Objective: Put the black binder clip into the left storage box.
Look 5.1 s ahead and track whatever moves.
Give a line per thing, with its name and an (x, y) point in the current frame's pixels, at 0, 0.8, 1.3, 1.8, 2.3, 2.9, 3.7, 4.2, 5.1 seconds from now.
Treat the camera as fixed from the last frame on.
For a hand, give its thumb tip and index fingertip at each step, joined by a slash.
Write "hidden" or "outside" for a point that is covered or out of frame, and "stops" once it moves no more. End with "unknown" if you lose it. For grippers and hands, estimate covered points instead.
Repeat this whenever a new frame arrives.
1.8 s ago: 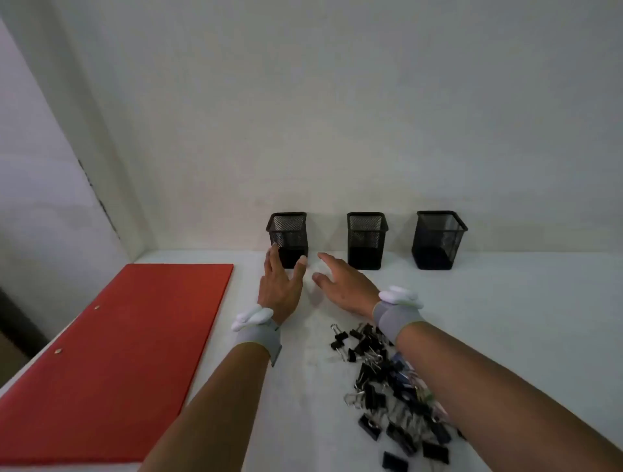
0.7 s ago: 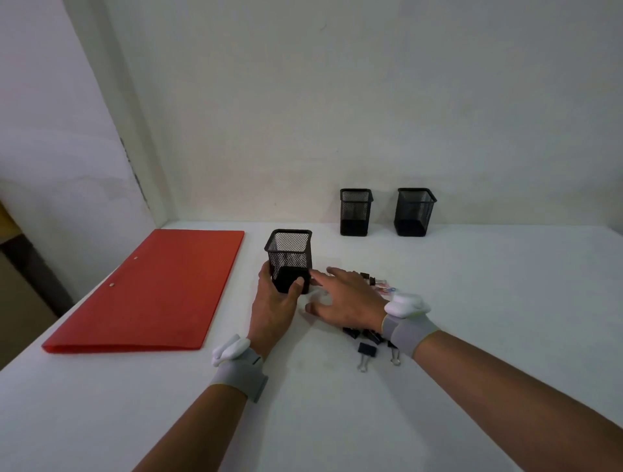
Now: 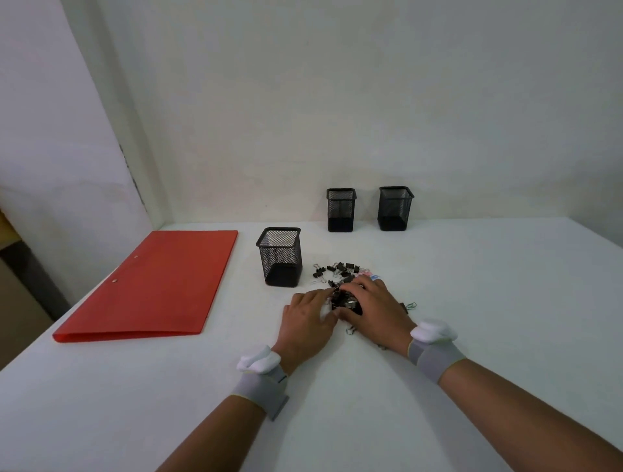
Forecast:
black binder clip: hidden hidden (346, 258) (300, 225) hidden hidden hidden hidden hidden
black binder clip: hidden hidden hidden (314, 290) (298, 223) hidden hidden hidden hidden
black binder clip: hidden hidden hidden hidden hidden (350, 314) (285, 223) hidden hidden
black binder clip: hidden (345, 314) (345, 314) (345, 314) (345, 314) (345, 314) (342, 313) (294, 223) hidden
left hand: (336, 309)/(331, 287) (342, 275)/(339, 285) (339, 257)/(339, 261) (289, 215)/(294, 216) (283, 234)/(284, 227) (352, 308)/(352, 304) (286, 226)/(278, 223) (285, 236)/(281, 235) (365, 335)/(359, 324)
right hand: (335, 309)/(340, 288) (362, 264)/(357, 266) (358, 264)/(350, 265) (314, 293)/(307, 283) (300, 226)/(297, 218) (358, 291)/(348, 286) (338, 323)/(334, 311) (298, 236)/(292, 217) (365, 318)/(359, 310)

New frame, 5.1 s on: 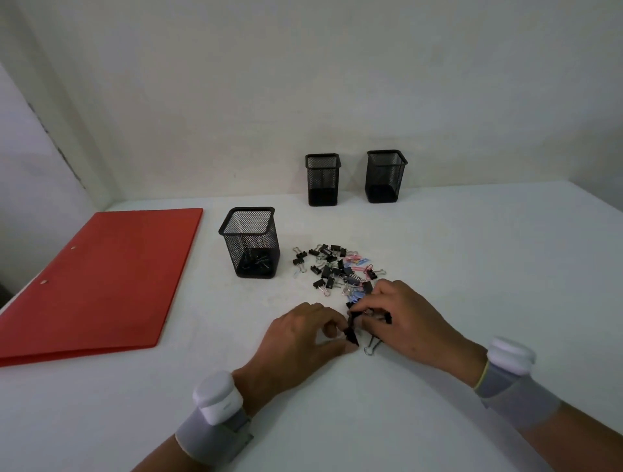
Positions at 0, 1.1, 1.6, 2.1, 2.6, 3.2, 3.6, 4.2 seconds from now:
black binder clip: (350, 334) (245, 201) hidden hidden hidden hidden hidden hidden
bunch of black binder clips: hidden hidden hidden hidden (367, 268) (360, 273) (349, 273) (380, 258)
left hand: (355, 340)/(347, 325) (235, 185)/(241, 194) (233, 195)/(231, 189) (316, 271)/(320, 263) (311, 284)/(317, 278) stops
right hand: (354, 316)/(346, 306) (248, 183)/(248, 196) (297, 213)/(296, 220) (361, 291)/(365, 284) (378, 265)/(363, 263) (345, 279)/(354, 280) (330, 278)/(347, 272) (373, 245)/(363, 244)

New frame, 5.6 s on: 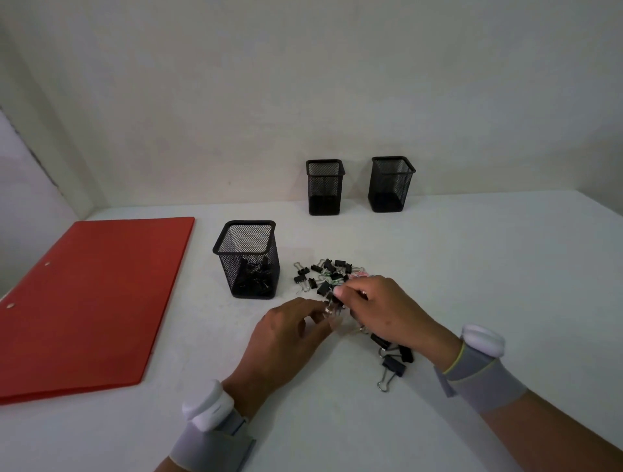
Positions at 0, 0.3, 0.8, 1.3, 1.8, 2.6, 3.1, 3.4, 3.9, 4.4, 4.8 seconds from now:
bunch of black binder clips: (336, 300) (321, 300) (265, 218) hidden hidden hidden hidden hidden hidden hidden hidden
bunch of black binder clips: hidden hidden hidden hidden hidden (424, 356) (439, 349) (449, 350) (438, 351) stops
black binder clip: hidden hidden hidden hidden (395, 371) (397, 340) (399, 354) (402, 353) (449, 328) hidden hidden
left hand: (338, 317)/(334, 309) (320, 310)/(323, 307) (319, 310)/(323, 303) (322, 313)/(327, 307) (391, 363)/(385, 338) (392, 345)/(391, 340) (408, 368)/(397, 336) (398, 342)/(395, 341) (393, 327)/(406, 312) (399, 333)/(389, 307) (434, 326)/(417, 299)
right hand: (334, 285)/(354, 314) (305, 279)/(311, 291) (247, 189)/(240, 199) (244, 222)/(239, 195) (384, 308)/(374, 301) (416, 330)/(401, 327) (453, 311)/(425, 317) (462, 312)/(437, 318) (445, 321)/(416, 321) (448, 317)/(420, 320) (456, 314)/(424, 311)

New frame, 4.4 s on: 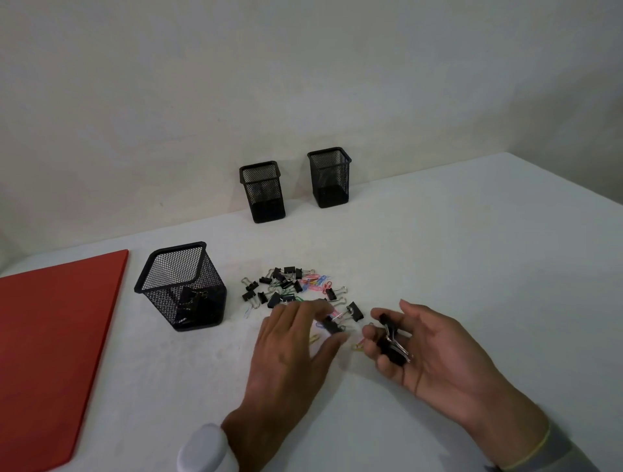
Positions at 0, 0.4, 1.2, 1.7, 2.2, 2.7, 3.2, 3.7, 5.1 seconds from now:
bunch of black binder clips: (391, 345) (392, 341) (376, 357) (325, 261) (212, 242) hidden hidden hidden hidden
left hand: (346, 334)/(333, 309) (376, 322)/(359, 295) (376, 328)/(359, 298) (259, 325)/(258, 319) (259, 326)/(259, 317) (260, 326)/(262, 318) (262, 326)/(264, 318) (260, 328)/(264, 319) (272, 304)/(265, 299)
right hand: (393, 307)/(367, 315) (400, 301)/(370, 305) (373, 311)/(349, 317) (308, 240)/(305, 250) (171, 221)/(190, 241) (168, 227)/(177, 238) (156, 232)/(166, 231) (135, 246)/(143, 234) (322, 314)/(321, 308)

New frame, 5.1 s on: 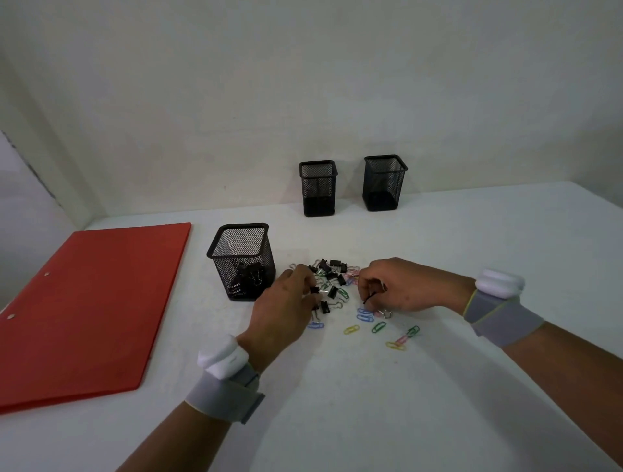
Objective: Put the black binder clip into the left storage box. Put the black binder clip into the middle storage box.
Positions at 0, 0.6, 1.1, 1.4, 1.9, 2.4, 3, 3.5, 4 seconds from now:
black mesh storage box: (243, 261) (243, 261) (243, 261) (243, 261) (242, 255) (243, 210) (243, 193) stops
black binder clip: (373, 295) (301, 224) (263, 227) hidden hidden hidden hidden hidden hidden
black binder clip: (313, 290) (253, 214) hidden hidden hidden hidden hidden hidden hidden
left hand: (319, 291)/(314, 285) (262, 211)/(254, 206) (233, 227)/(231, 228) (222, 240)/(202, 227) (234, 262)/(233, 252) (241, 216)/(229, 214) (252, 216)/(229, 208) (264, 226)/(239, 217) (277, 218)/(265, 212)
right hand: (364, 308)/(365, 302) (288, 214)/(296, 213) (249, 214)/(255, 206) (273, 217)/(276, 217) (260, 280)/(272, 265) (258, 230)/(266, 223) (264, 219)/(272, 217) (320, 229)/(318, 222) (334, 210)/(341, 193)

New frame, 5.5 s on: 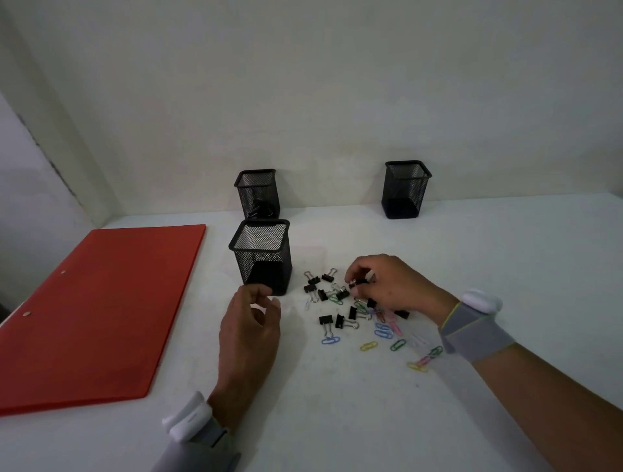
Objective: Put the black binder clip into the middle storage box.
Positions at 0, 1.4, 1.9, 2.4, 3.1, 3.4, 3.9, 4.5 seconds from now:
small black binder clip: (358, 283) (274, 208) hidden hidden hidden hidden hidden hidden
left hand: (278, 300)/(273, 291) (316, 301)/(318, 296) (271, 238)/(267, 225) (279, 278)/(281, 271) (305, 309)/(304, 287) (306, 309)/(305, 291) stops
right hand: (352, 290)/(347, 283) (276, 217)/(272, 205) (333, 278)/(331, 274) (330, 266)/(329, 263) (317, 287)/(317, 281) (309, 276)/(315, 267) (312, 237)/(304, 239) (344, 257)/(338, 254)

